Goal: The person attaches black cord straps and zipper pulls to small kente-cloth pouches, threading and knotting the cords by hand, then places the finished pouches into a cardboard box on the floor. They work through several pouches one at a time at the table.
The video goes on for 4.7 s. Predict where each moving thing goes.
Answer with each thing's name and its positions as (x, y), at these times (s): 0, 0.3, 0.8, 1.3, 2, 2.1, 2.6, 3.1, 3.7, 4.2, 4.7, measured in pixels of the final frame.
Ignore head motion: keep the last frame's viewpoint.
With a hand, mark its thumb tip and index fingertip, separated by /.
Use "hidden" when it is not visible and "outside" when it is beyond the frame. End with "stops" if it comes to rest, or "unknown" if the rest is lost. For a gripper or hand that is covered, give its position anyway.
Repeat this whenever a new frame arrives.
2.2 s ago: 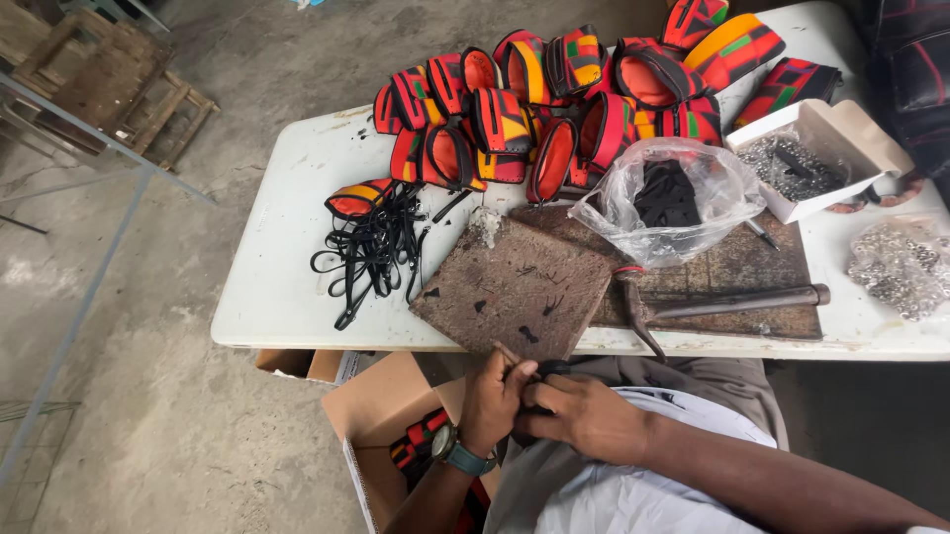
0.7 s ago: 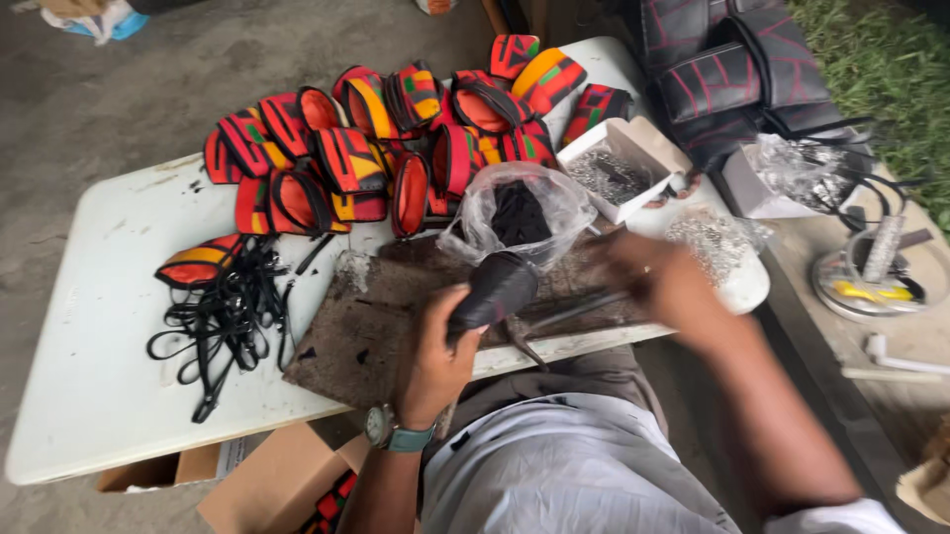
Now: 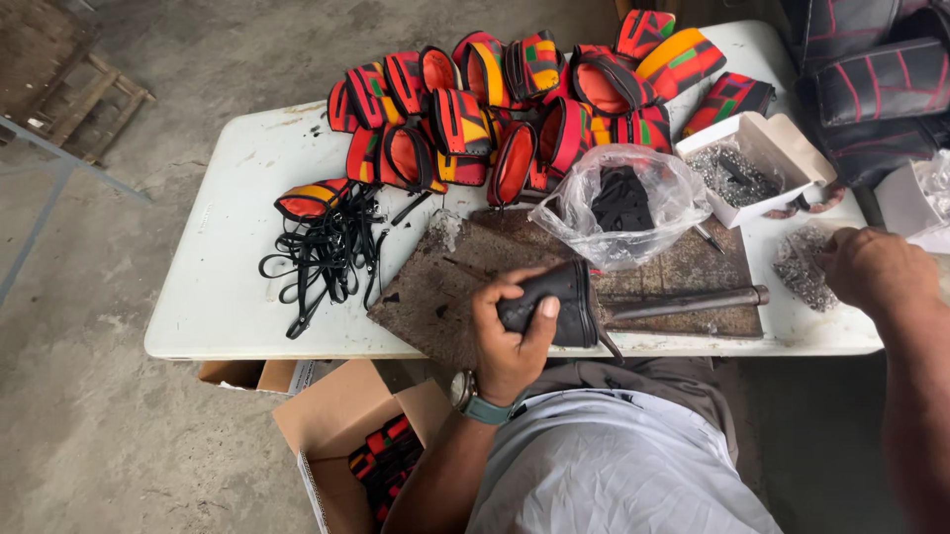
black pouch with pink stitching: (549, 304) (558, 298) (572, 287) (584, 286) (590, 279) (589, 279) (579, 286) (558, 298) (560, 281) (560, 303) (566, 304)
left hand: (555, 300)/(518, 286) (564, 307)/(530, 288) (578, 285)/(544, 261) (590, 272)/(556, 248) (598, 266)/(568, 245) (597, 264)/(571, 245) (571, 275)/(573, 259) (577, 223)/(555, 215) (578, 270)/(540, 230) (567, 299)/(549, 268) (569, 300)/(553, 269)
right hand: (814, 254)/(833, 249) (826, 248)/(841, 245) (799, 250)/(792, 245) (620, 284)/(630, 263) (630, 292)/(654, 263) (622, 291)/(649, 267) (590, 264)/(616, 249) (580, 274)/(606, 259) (590, 300)/(610, 288) (829, 251)/(831, 248) (835, 262)/(840, 258)

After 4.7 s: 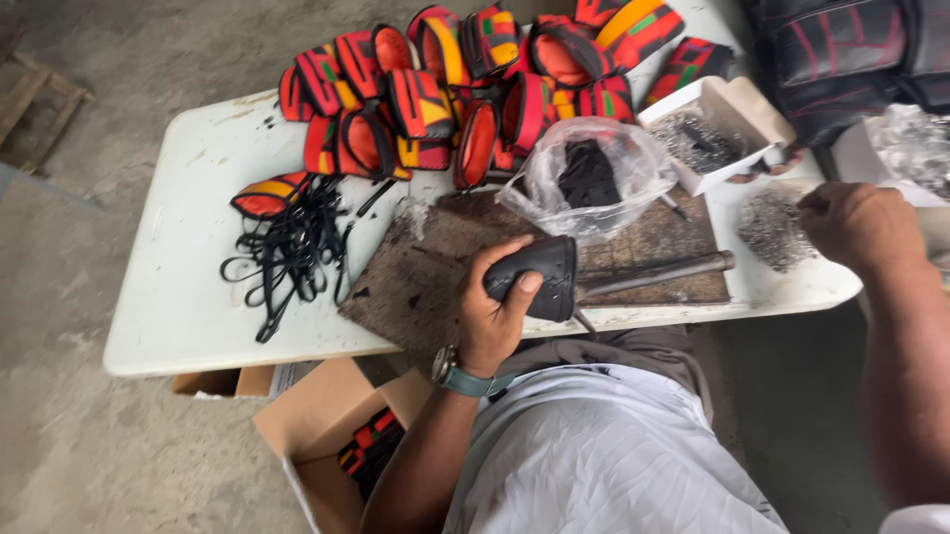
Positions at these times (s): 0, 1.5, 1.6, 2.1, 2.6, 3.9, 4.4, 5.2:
black pouch with pink stitching: (533, 277) (533, 273) (525, 274) (501, 277) (495, 283) (476, 260) (454, 250) (403, 231)
left hand: (535, 274)/(518, 243) (536, 265)/(514, 238) (525, 268)/(504, 240) (499, 272)/(476, 245) (494, 280)/(474, 252) (487, 278)/(454, 240) (472, 283)/(438, 263) (443, 270)/(415, 251)
right hand: (804, 213)/(810, 209) (574, 270)/(583, 244) (562, 273)/(570, 242) (536, 373)/(534, 371) (516, 388)/(506, 377) (508, 278)/(505, 250) (490, 275)/(480, 245) (669, 239)/(662, 224)

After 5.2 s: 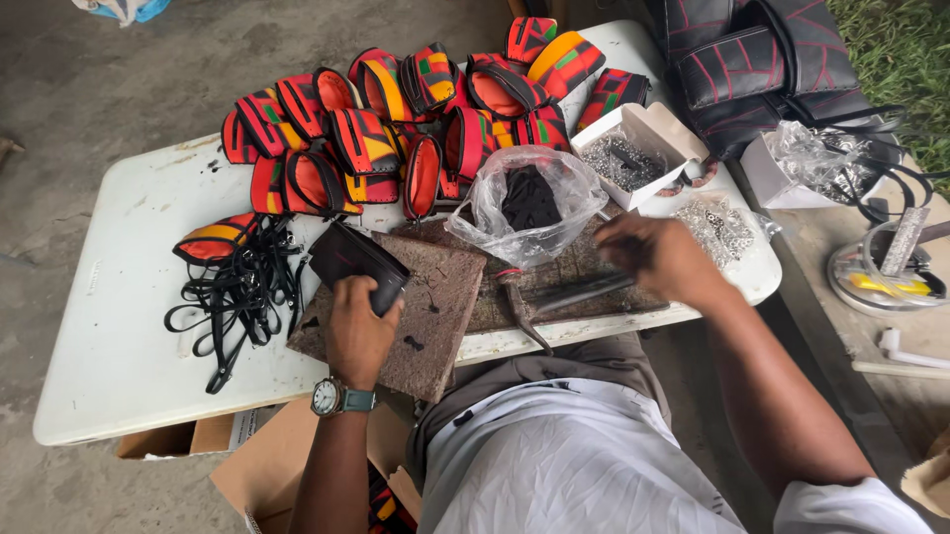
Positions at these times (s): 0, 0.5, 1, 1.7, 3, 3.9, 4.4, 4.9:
black wrist strap with metal clasp: hidden hidden hidden (897, 6) (637, 182) (585, 232) (514, 234) (529, 331)
left hand: (401, 301)/(370, 285) (435, 277)/(412, 260) (523, 268)/(506, 252) (518, 275)/(505, 268) (585, 244)/(595, 240) (582, 284)/(580, 286) (559, 264)/(560, 255) (445, 268)/(444, 244)
right hand: (610, 255)/(603, 240) (691, 171)/(693, 159) (858, 154)/(849, 122) (948, 47)/outside (674, 196)/(656, 145) (588, 189)/(583, 207) (566, 209)/(561, 199) (577, 298)/(570, 275)

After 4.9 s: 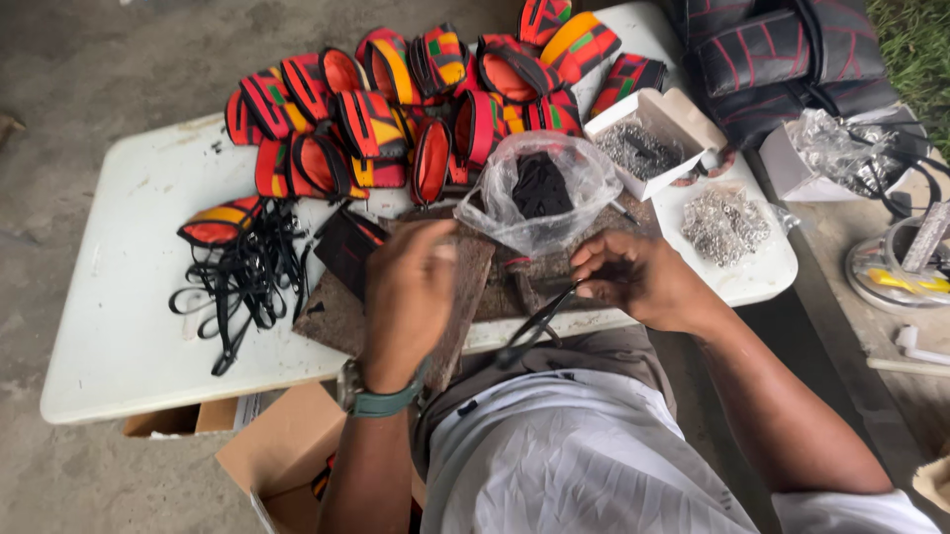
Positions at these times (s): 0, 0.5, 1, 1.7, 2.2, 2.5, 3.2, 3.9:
black wrist strap with metal clasp: (537, 322) (502, 334) (517, 213) (527, 310) (526, 323) (533, 332) (550, 304) (547, 331)
small black leather tab: hidden hidden (554, 214) (544, 254) (549, 281) (556, 300) (555, 298) (561, 304)
left hand: (455, 257)/(454, 232) (508, 286)/(518, 279) (519, 225)/(520, 214) (529, 258)/(534, 237) (537, 290)/(539, 270) (543, 316)/(546, 292) (553, 312)/(549, 295) (553, 326)/(544, 297)
right hand: (587, 290)/(581, 266) (534, 194)/(531, 181) (570, 217)/(567, 202) (552, 266)/(546, 250) (565, 292)/(563, 278) (572, 308)/(572, 299) (567, 311)/(568, 301) (579, 321)/(583, 303)

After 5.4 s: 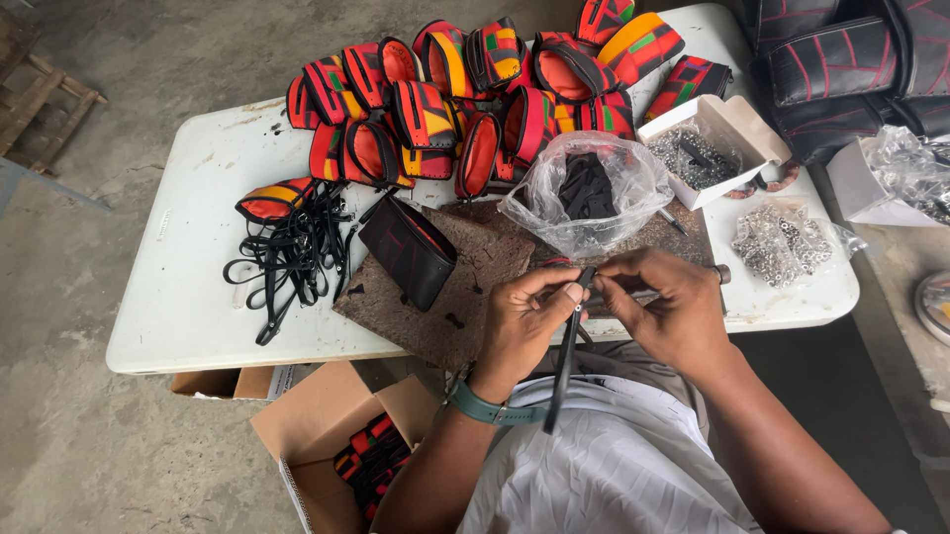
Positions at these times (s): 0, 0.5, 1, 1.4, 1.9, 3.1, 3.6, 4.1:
black wrist strap with metal clasp: (564, 363) (547, 369) (527, 365) (395, 337) (427, 351) (432, 318) stops
small black leather tab: (586, 277) (586, 290) (564, 288) (529, 308) (491, 329) (474, 294) hidden hidden
left hand: (576, 292)/(583, 276) (576, 296)/(581, 286) (552, 294)/(559, 284) (461, 301)/(465, 295) (482, 325)/(480, 304) (470, 307)/(465, 288) (471, 309)/(471, 294) (470, 298)/(469, 280)
right hand: (604, 286)/(606, 272) (601, 291)/(598, 290) (582, 293)/(582, 289) (523, 305)/(515, 290) (502, 310)/(497, 298) (502, 282)/(473, 282) (489, 286)/(467, 287) (479, 292)/(469, 289)

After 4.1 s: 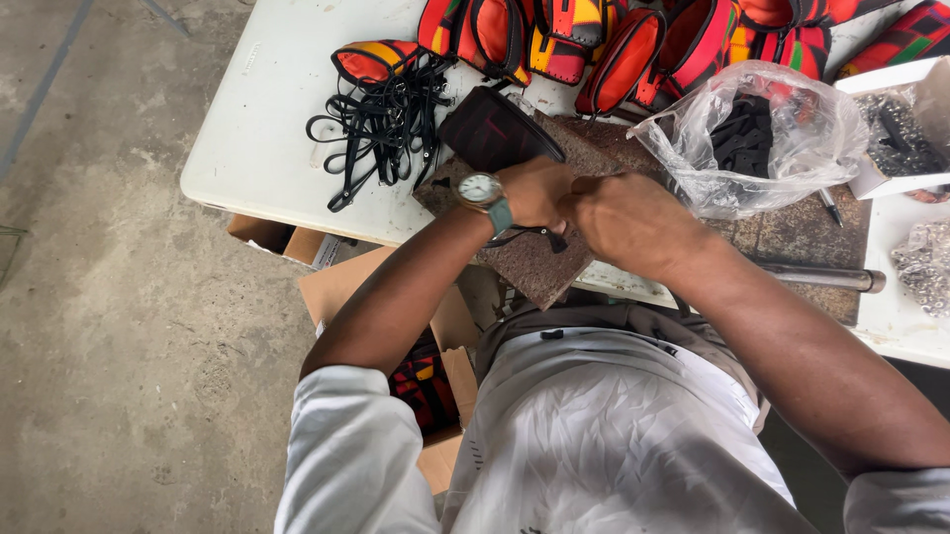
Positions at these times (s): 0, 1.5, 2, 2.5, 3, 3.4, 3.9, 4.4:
black pouch with pink stitching: (499, 131) (499, 131) (499, 131) (499, 131) (499, 131) (499, 131) (499, 131) (481, 105)
black wrist strap with metal clasp: (515, 234) (483, 205) (483, 205) (483, 205) (482, 201) (518, 211) (544, 260) (554, 256)
small black leather tab: hidden hidden hidden (564, 231) (568, 230) (571, 230) (594, 225) (614, 222)
claw hammer with metal handle: (794, 274) (645, 189) (707, 247) (758, 256) stops
thin metal hole punch: hidden (548, 220) (540, 219) (518, 199) (517, 208) (438, 165) (425, 166) (411, 166)
left hand: (562, 226)/(566, 206) (564, 235)/(556, 229) (557, 226)/(544, 219) (537, 205)/(529, 211) (538, 210)/(527, 212) (468, 158)/(465, 171) (425, 163)/(401, 155) (554, 156)/(532, 123)
right hand: (585, 222)/(573, 216) (641, 207)/(647, 171) (682, 270)/(666, 229) (584, 253)/(584, 231) (553, 247)/(555, 224) (567, 243)/(563, 223) (617, 242)/(608, 230) (627, 224)/(630, 208)

